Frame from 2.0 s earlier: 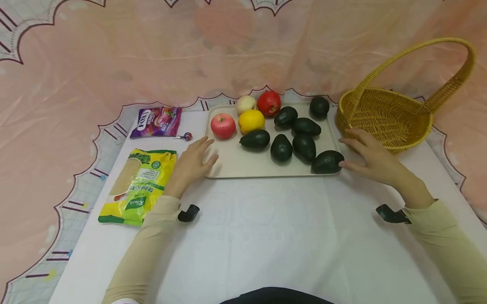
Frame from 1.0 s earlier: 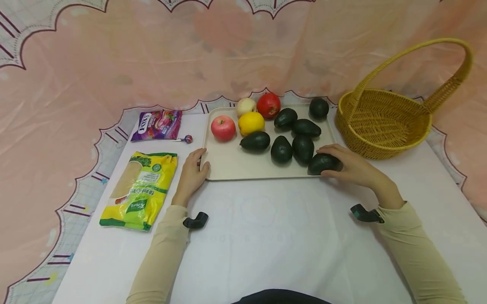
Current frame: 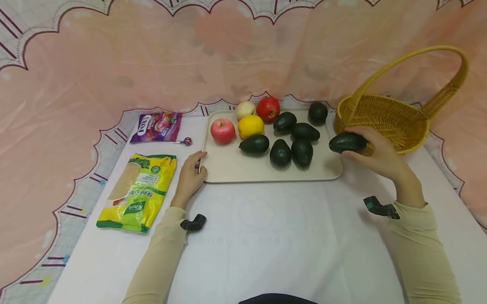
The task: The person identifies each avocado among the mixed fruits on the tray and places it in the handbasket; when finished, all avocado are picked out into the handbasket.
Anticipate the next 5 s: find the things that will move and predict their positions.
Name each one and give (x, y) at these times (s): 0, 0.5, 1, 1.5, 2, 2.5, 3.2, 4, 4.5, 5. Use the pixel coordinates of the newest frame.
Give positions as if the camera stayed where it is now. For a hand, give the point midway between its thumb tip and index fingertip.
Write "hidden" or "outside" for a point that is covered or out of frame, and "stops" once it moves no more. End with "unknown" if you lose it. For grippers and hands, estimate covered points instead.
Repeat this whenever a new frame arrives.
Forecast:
dark green avocado: (348, 143) (367, 135) (379, 134) (376, 136) (371, 139) (366, 141) stops
right hand: (340, 144) (360, 133) (375, 129) (369, 131) (363, 137) (364, 131) (361, 122) (319, 134) (301, 144) (296, 149)

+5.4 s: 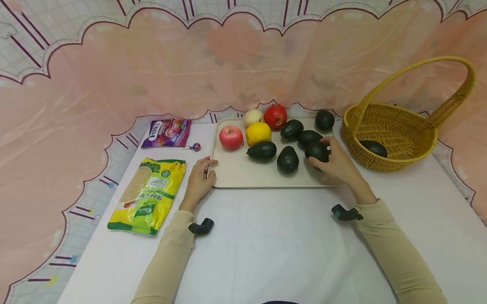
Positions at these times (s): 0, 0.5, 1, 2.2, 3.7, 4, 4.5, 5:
dark green avocado: (317, 152) (336, 141) (351, 135) (375, 135) (395, 143) (393, 147) stops
right hand: (310, 150) (329, 138) (347, 132) (373, 130) (392, 137) (388, 141) (387, 140) (390, 132)

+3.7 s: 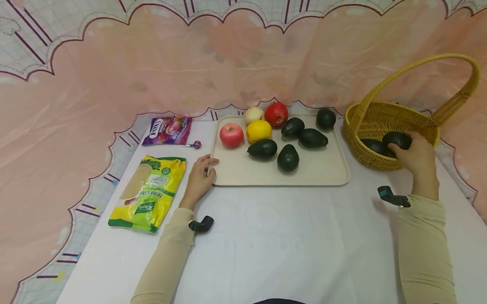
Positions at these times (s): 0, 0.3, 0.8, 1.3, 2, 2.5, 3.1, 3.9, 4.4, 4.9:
dark green avocado: (313, 139) (313, 139) (313, 139) (313, 139) (313, 139) (313, 139) (312, 139) (329, 134) (350, 128) (376, 123)
right hand: (394, 136) (390, 140) (389, 139) (391, 131) (335, 136) (313, 140) (308, 139) (323, 131) (346, 124) (375, 122)

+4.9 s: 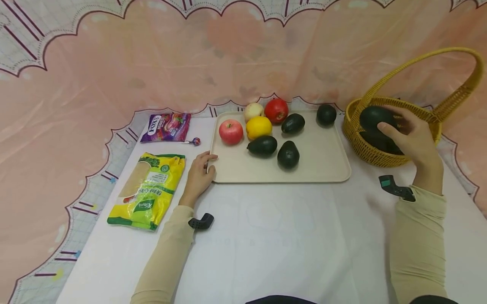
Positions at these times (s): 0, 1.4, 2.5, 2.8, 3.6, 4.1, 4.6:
dark green avocado: (377, 119) (377, 115) (360, 119) stops
right hand: (377, 118) (377, 106) (360, 114) (362, 112) (365, 114) (345, 115) (306, 132)

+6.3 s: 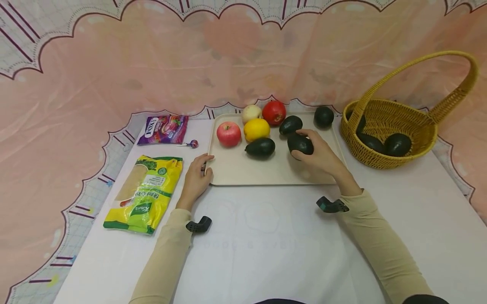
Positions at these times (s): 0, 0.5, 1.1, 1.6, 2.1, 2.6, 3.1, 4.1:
dark green avocado: (300, 144) (320, 136) (352, 129) (374, 128) (385, 126) (383, 123) (377, 126) (376, 130)
right hand: (290, 142) (310, 132) (345, 124) (371, 123) (381, 120) (380, 114) (372, 119) (374, 115)

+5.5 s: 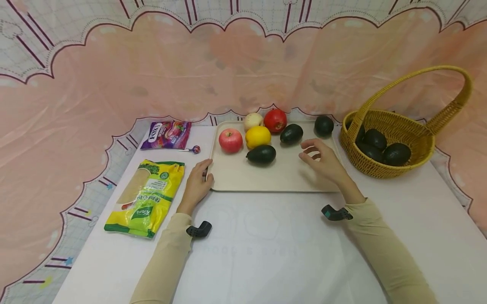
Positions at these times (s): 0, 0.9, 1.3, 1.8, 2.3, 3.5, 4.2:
dark green avocado: (261, 155) (261, 154) (262, 155) (267, 156) (278, 154) (316, 142) (342, 135)
right hand: (295, 150) (261, 153) (260, 154) (263, 154) (274, 152) (313, 140) (338, 133)

